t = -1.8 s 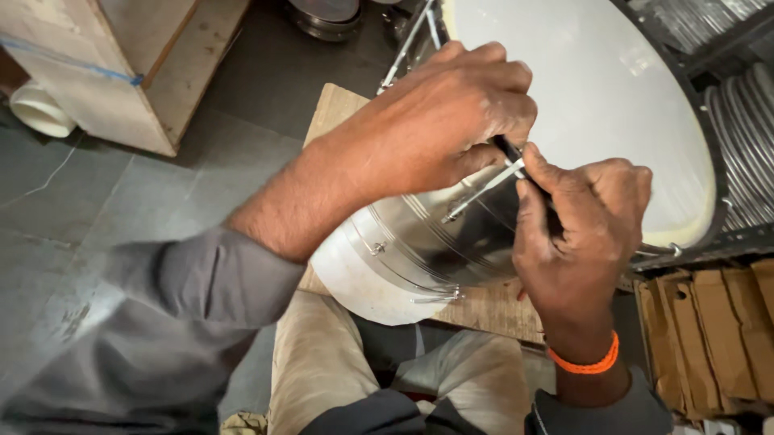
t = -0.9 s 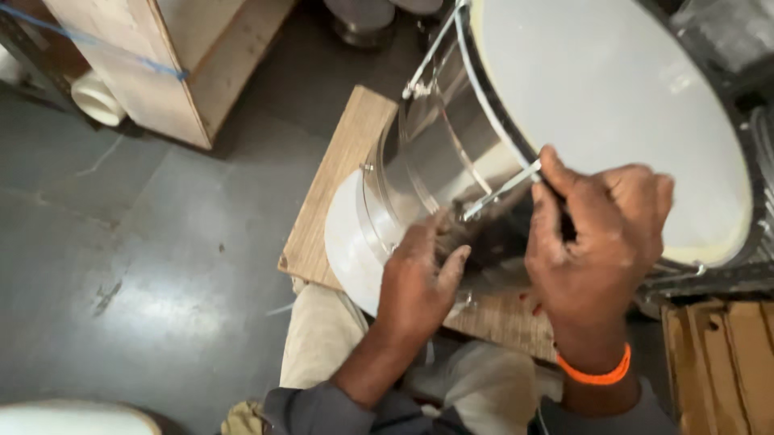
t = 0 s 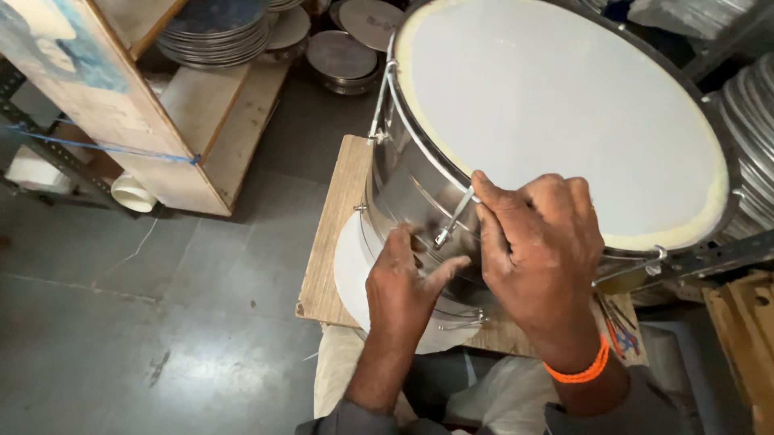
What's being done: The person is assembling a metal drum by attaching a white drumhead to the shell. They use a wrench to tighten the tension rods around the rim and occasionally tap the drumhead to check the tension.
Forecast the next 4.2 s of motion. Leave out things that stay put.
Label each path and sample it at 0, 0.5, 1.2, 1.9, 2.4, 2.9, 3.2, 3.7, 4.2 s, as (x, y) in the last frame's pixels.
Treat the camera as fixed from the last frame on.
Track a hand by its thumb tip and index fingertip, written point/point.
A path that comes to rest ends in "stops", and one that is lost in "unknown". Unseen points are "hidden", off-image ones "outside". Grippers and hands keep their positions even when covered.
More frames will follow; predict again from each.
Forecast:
metal drum with white drumhead: (532, 157) (538, 155) (533, 129) (520, 147) (513, 156) (523, 139) (519, 138) (508, 149) (500, 136)
left hand: (453, 255)/(420, 239) (444, 249)/(426, 235) (431, 234)/(422, 236) (434, 241)/(425, 230) (434, 238)/(423, 236) (351, 121)/(344, 92) (366, 110)/(362, 80) (356, 139)/(356, 127) (436, 253)/(439, 230)
right hand: (479, 202)/(475, 175) (481, 195)/(479, 166) (485, 192)/(475, 153) (479, 202)/(470, 158) (478, 197)/(464, 156) (547, 332)/(573, 289) (494, 325)/(548, 283) (507, 315)/(553, 280) (573, 233)/(594, 200)

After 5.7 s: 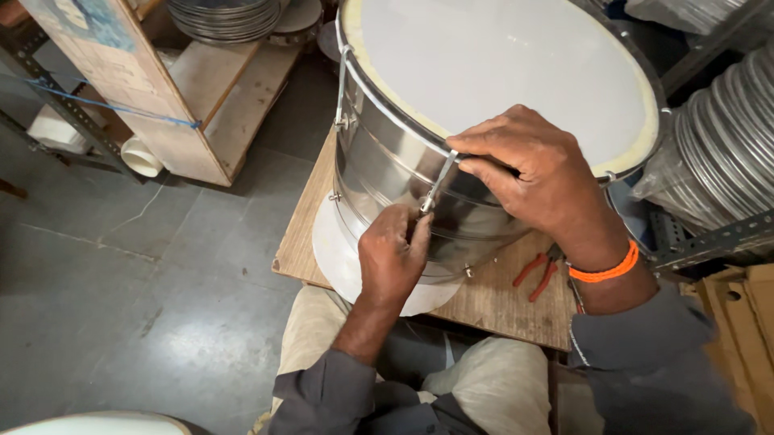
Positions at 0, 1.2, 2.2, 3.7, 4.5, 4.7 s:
metal drum with white drumhead: (478, 127) (487, 118) (480, 103) (519, 111) (493, 119) (489, 122)
left hand: (427, 217)/(418, 214) (432, 214)/(419, 210) (355, 136)/(351, 137) (490, 186)/(497, 165) (495, 186)/(495, 170) (505, 186)/(495, 173)
right hand: (460, 166)/(456, 141) (467, 165)/(457, 134) (500, 255)/(536, 231) (530, 199)/(555, 177) (523, 195)/(550, 184) (523, 195)/(549, 185)

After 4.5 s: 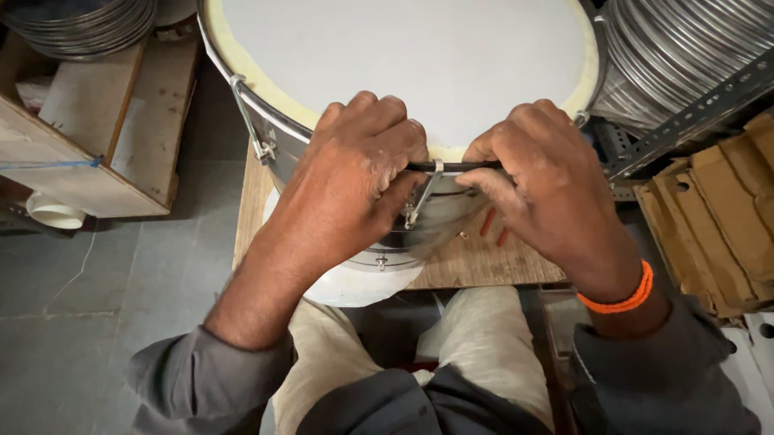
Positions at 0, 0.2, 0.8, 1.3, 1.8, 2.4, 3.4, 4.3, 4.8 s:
metal drum with white drumhead: (399, 103) (394, 107) (395, 105) (392, 106) (385, 110) (392, 111) (409, 104) (432, 86) (469, 58)
left hand: (423, 180)/(415, 166) (433, 180)/(417, 167) (424, 182)/(426, 159) (434, 178)/(428, 163) (449, 172)/(439, 155) (445, 182)/(431, 163) (457, 180)/(434, 168) (456, 171)/(428, 166) (392, 159)/(375, 149)
right hand: (458, 181)/(484, 162) (458, 179)/(483, 161) (452, 185)/(475, 161) (453, 175)/(476, 160) (454, 182)/(475, 167) (448, 181)/(473, 165) (411, 229)/(419, 229) (417, 227)/(426, 229) (537, 258)/(541, 231)

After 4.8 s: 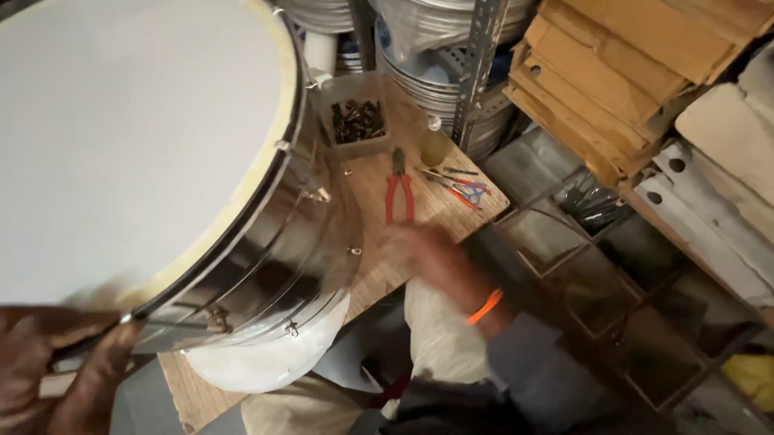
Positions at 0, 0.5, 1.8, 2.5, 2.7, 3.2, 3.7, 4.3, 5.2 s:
metal drum with white drumhead: (163, 175) (153, 169) (53, 219) (43, 241) (55, 277) outside outside outside outside
left hand: (134, 332)/(113, 335) (276, 232)/(237, 213) (71, 349)/(31, 308) (78, 374)/(16, 383) (174, 353)/(137, 369) outside outside/(26, 405) outside (103, 352)/(75, 343)
right hand: (397, 258)/(382, 234) (351, 233)/(350, 200) (373, 252)/(373, 241) (334, 320)/(355, 250) (347, 295)/(353, 229) (304, 300)/(280, 267) (286, 292)/(247, 276) (245, 361)/(234, 341) (173, 328)/(168, 294)

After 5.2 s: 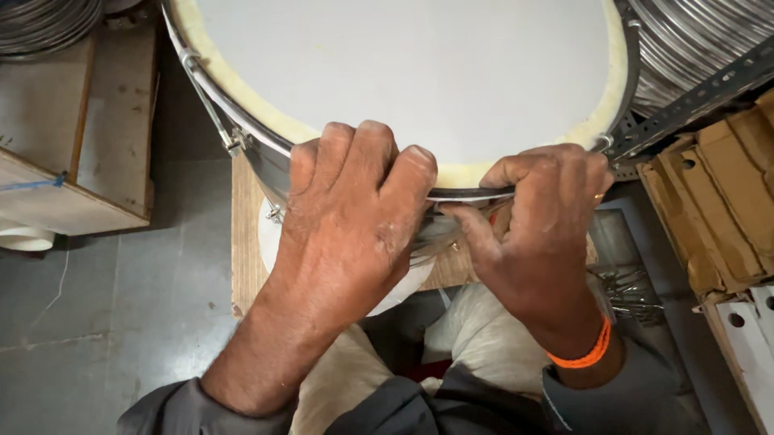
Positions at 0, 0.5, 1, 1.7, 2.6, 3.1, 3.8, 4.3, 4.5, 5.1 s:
metal drum with white drumhead: (405, 109) (422, 89) (426, 123) (414, 144) (486, 137) (478, 84) (406, 76) (428, 80) (443, 92) (448, 102)
left hand: (412, 185)/(418, 165) (403, 217)/(406, 162) (387, 204)/(393, 178) (367, 215)/(358, 185) (387, 262)/(375, 260) (361, 238)/(341, 247) outside/(177, 7) outside outside (178, 33)/(213, 31)
right hand: (442, 202)/(495, 174) (452, 212)/(502, 177) (431, 210)/(445, 188) (436, 211)/(421, 197) (425, 227)/(397, 211) (441, 236)/(401, 191) outside outside outside (586, 201)/(574, 194)

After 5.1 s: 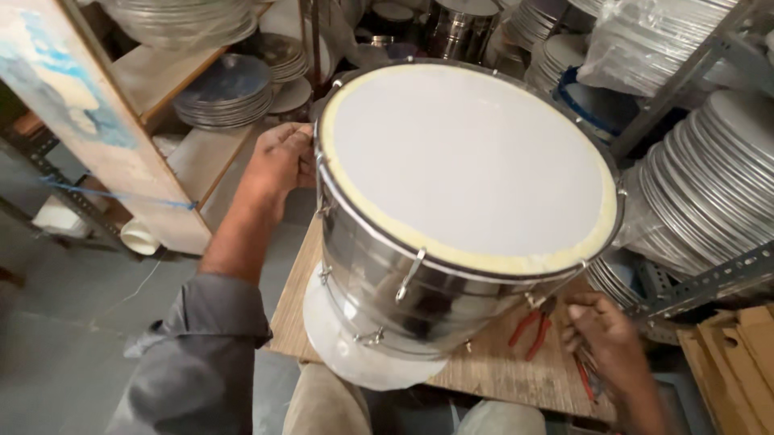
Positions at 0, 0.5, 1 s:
metal drum with white drumhead: (460, 199) (447, 203) (427, 223)
left hand: (307, 133)/(324, 135) (316, 207)/(317, 204) (326, 244)/(323, 242)
right hand: (575, 307)/(568, 302) (476, 356)/(503, 313) (494, 324)/(503, 285)

